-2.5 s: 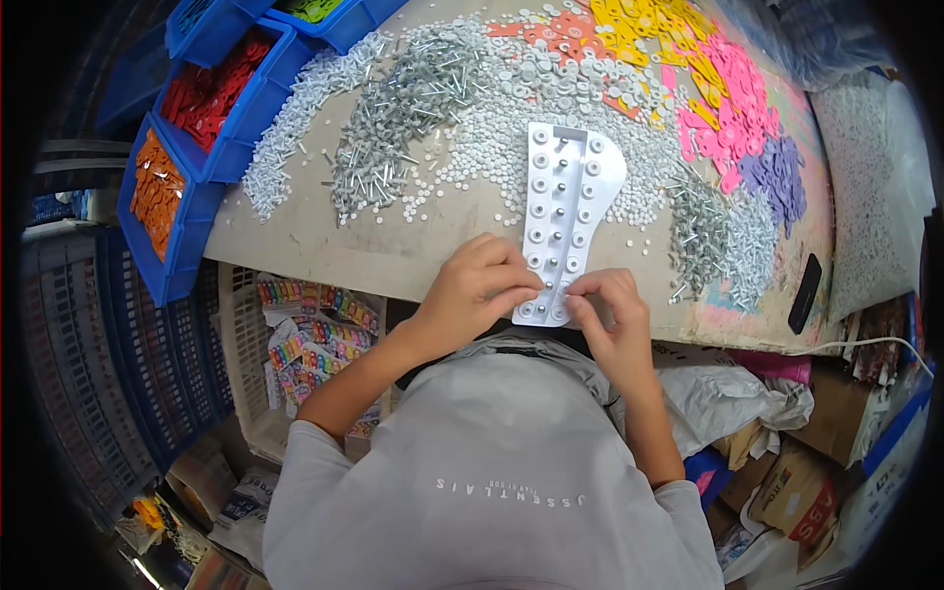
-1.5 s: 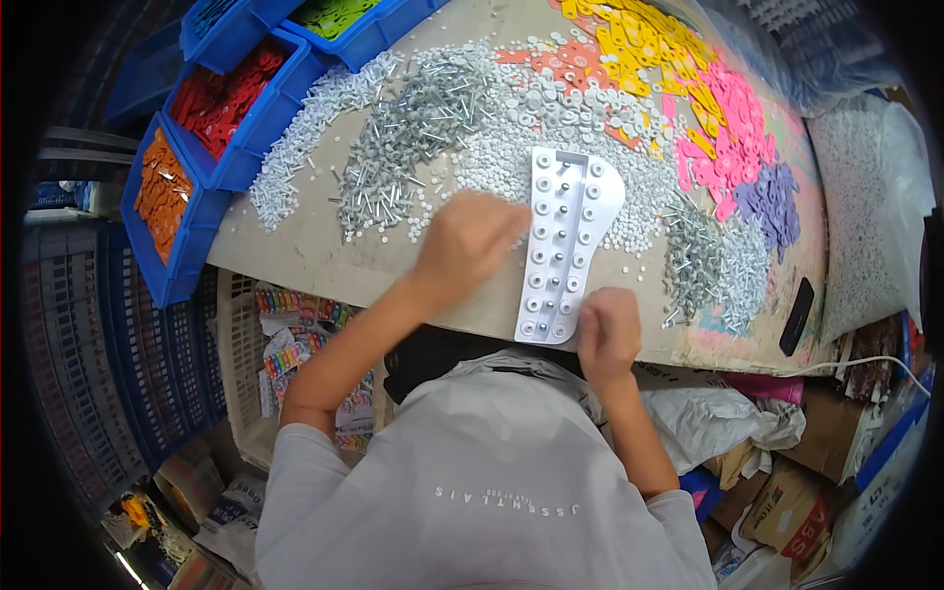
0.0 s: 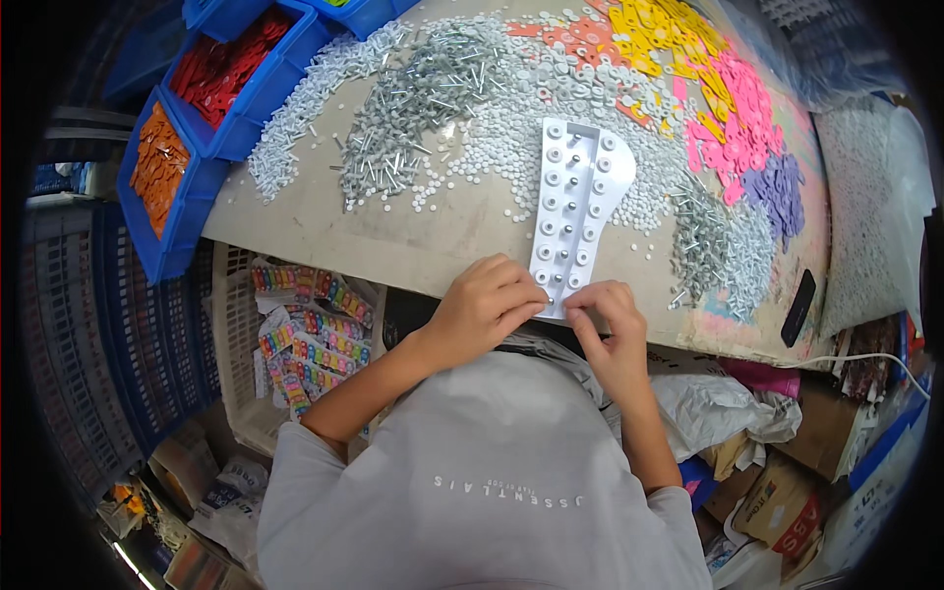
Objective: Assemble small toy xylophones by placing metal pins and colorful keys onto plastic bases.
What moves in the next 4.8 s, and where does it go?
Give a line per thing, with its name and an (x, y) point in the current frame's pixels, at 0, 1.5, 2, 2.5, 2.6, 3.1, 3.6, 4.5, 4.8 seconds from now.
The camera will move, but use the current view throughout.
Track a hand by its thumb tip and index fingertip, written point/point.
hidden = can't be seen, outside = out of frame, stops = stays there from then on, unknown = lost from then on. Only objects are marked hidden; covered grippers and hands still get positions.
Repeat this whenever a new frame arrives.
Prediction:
red xylophone key: hidden hidden hidden (266, 49) (288, 47) (582, 140) (652, 132) (568, 156) (569, 155)
orange xylophone key: hidden hidden hidden hidden hidden (244, 117) (521, 144) (582, 128) (590, 138)
left hand: (537, 308)/(539, 299) (434, 232)/(427, 224) (197, 192)/(177, 179) (198, 180)/(192, 170) (187, 173)/(186, 172) (246, 141)/(260, 147) (493, 151)/(501, 148) (555, 126)/(541, 121) (567, 134)/(559, 118)
right hand: (573, 315)/(573, 307) (260, 94)/(267, 81) (261, 94)/(271, 78) (264, 39)/(274, 39) (305, 32)/(312, 38) (594, 151)/(588, 126) (639, 139)/(650, 101) (574, 156)/(609, 113) (573, 157)/(634, 101)

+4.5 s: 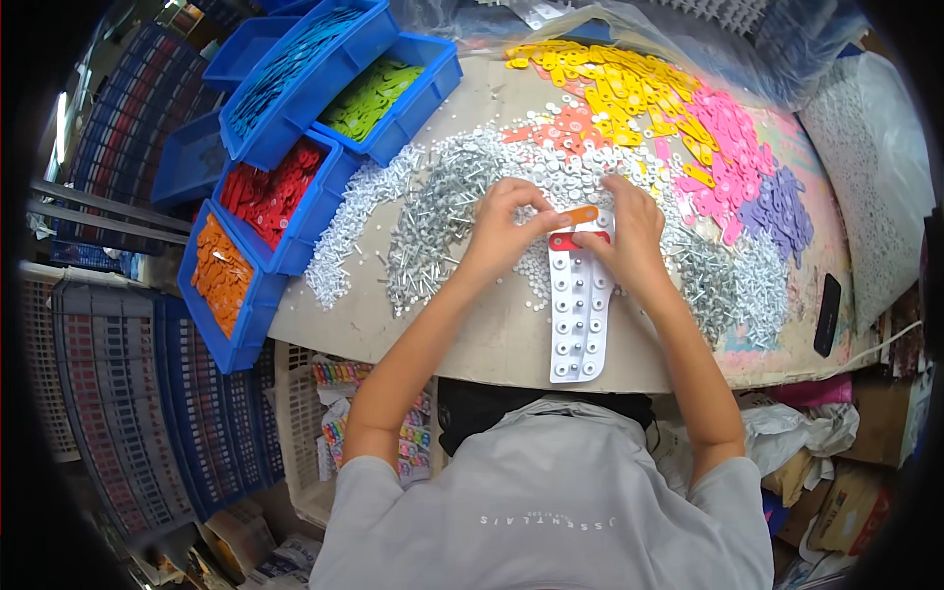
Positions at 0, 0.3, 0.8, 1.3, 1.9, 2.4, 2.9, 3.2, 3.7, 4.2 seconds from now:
green xylophone key: hidden hidden hidden hidden hidden hidden (381, 141) (570, 227) (563, 287) (581, 278)
blue xylophone key: hidden hidden hidden hidden hidden hidden (268, 99) (278, 82) (566, 249) (586, 260)
left hand: (556, 218)/(544, 216) (571, 220)/(562, 207) (379, 72)/(352, 51) (300, 90)/(293, 103) (282, 87)/(286, 90) (259, 87)/(272, 91) (255, 85)/(263, 91) (266, 87)/(267, 78) (546, 253)/(541, 249) (574, 260)/(566, 253)
right hand: (580, 239)/(601, 192) (579, 241)/(620, 175) (589, 237)/(616, 178) (431, 158)/(430, 126) (365, 120)/(376, 106) (385, 104)/(389, 99) (460, 130)/(459, 127) (609, 220)/(614, 226) (588, 282)/(598, 265) (585, 280)/(621, 237)

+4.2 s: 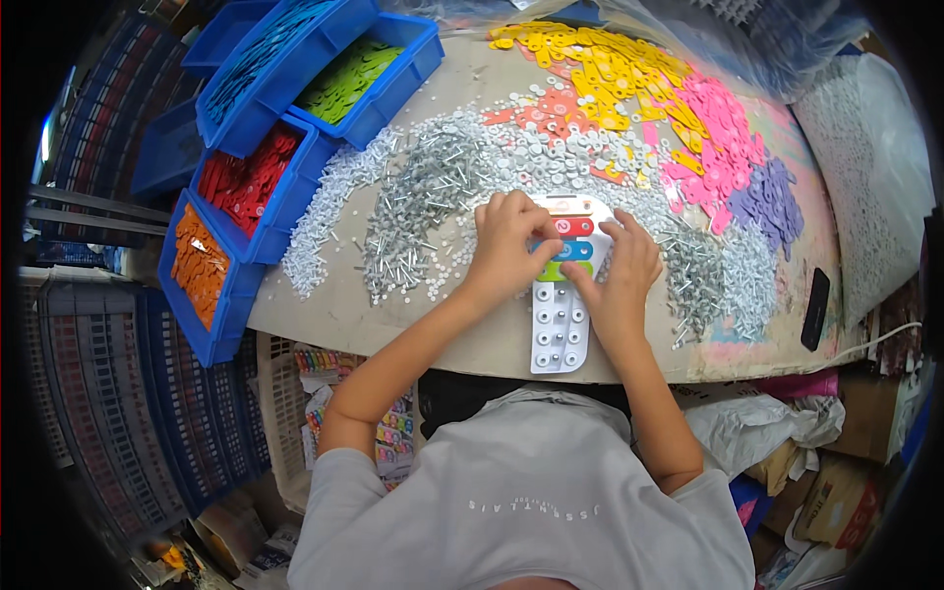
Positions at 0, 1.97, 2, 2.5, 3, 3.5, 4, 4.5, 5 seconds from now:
salmon xylophone key: hidden (504, 268) (502, 274) (557, 297) (579, 293) (560, 293) stops
yellow xylophone key: hidden (691, 183) (683, 192) (611, 315) (613, 317) (588, 308) (562, 317) stops
left hand: (557, 249)/(548, 241) (518, 274)/(524, 267) (513, 277)/(519, 270) (557, 300)/(560, 294) (579, 293)/(565, 287) (529, 293)/(517, 269) (542, 317)/(526, 279) (553, 371)/(530, 314) (554, 378)/(536, 313)
right hand: (568, 269)/(606, 226) (705, 184)/(704, 187) (698, 195)/(695, 199) (634, 312)/(629, 307) (618, 330)/(620, 316) (615, 319)/(611, 307) (589, 318)/(594, 312) (703, 203)/(709, 197) (716, 177)/(732, 173)

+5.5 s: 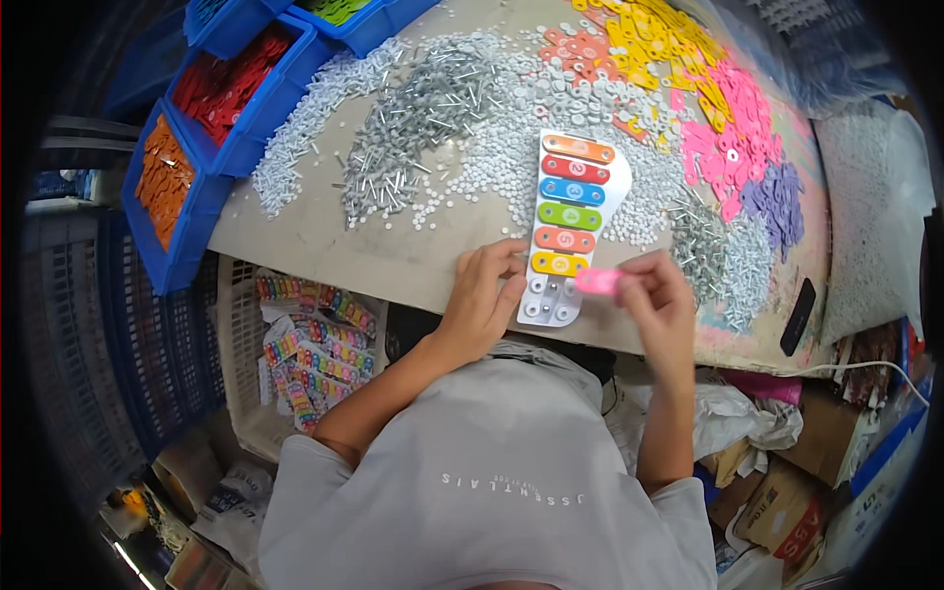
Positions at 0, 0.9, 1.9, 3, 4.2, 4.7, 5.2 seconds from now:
pink xylophone key: (600, 282) (551, 290) stops
purple xylophone key: hidden hidden (738, 267) (545, 314) stops
left hand: (524, 284)/(521, 246) (498, 275)/(489, 245) (498, 272)/(497, 253) (506, 303)/(502, 262) (298, 163)/(302, 154) (325, 140)/(319, 136) (535, 137)/(539, 137)
right hand: (625, 274)/(625, 269) (689, 254)/(692, 264) (742, 274)/(734, 267) (686, 290)/(687, 295) (618, 286)/(621, 285) (629, 238)/(634, 238) (612, 150)/(620, 153)

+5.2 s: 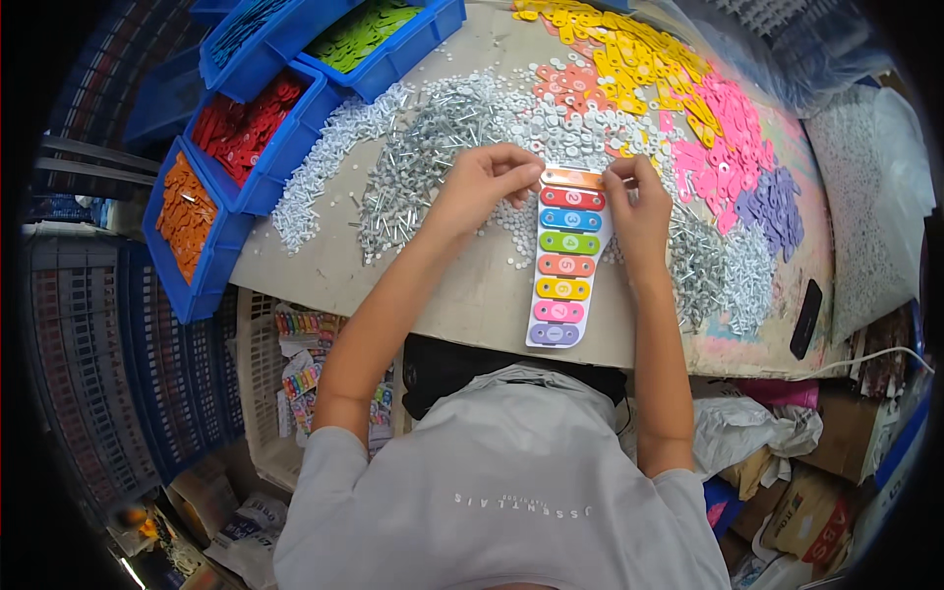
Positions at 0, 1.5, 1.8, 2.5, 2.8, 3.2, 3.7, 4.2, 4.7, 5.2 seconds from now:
left hand: (534, 169)/(539, 169) (559, 176)/(540, 182) (413, 100)/(409, 99) (398, 115)/(395, 125) (492, 204)/(490, 202) (544, 233)/(547, 225) (564, 243)/(575, 228) (541, 194)/(545, 194) (551, 188)/(545, 185) (577, 195)/(553, 193)
right hand: (609, 175)/(617, 177) (610, 177)/(620, 185) (777, 253)/(779, 249) (768, 304)/(769, 307) (768, 305)/(769, 307) (775, 301)/(779, 286) (703, 253)/(709, 250) (605, 201)/(612, 196) (598, 197)/(620, 196) (599, 197)/(615, 202)

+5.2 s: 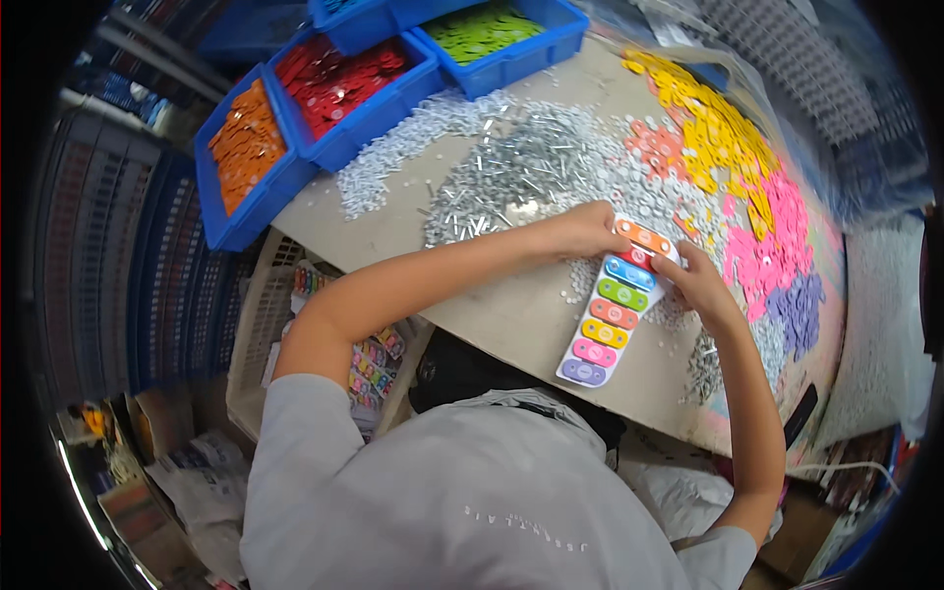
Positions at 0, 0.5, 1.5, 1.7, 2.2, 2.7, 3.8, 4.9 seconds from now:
left hand: (634, 249)/(612, 240) (602, 213)/(589, 204) (455, 135)/(451, 134) (464, 150)/(460, 145) (538, 284)/(539, 275) (572, 265)/(565, 258) (616, 258)/(605, 233) (486, 222)/(486, 220)
right hand: (652, 257)/(663, 265) (716, 274)/(722, 273) (773, 397)/(771, 400) (778, 393)/(779, 393) (661, 298)/(667, 289) (654, 278)/(677, 270) (636, 272)/(660, 261) (739, 411)/(738, 421)

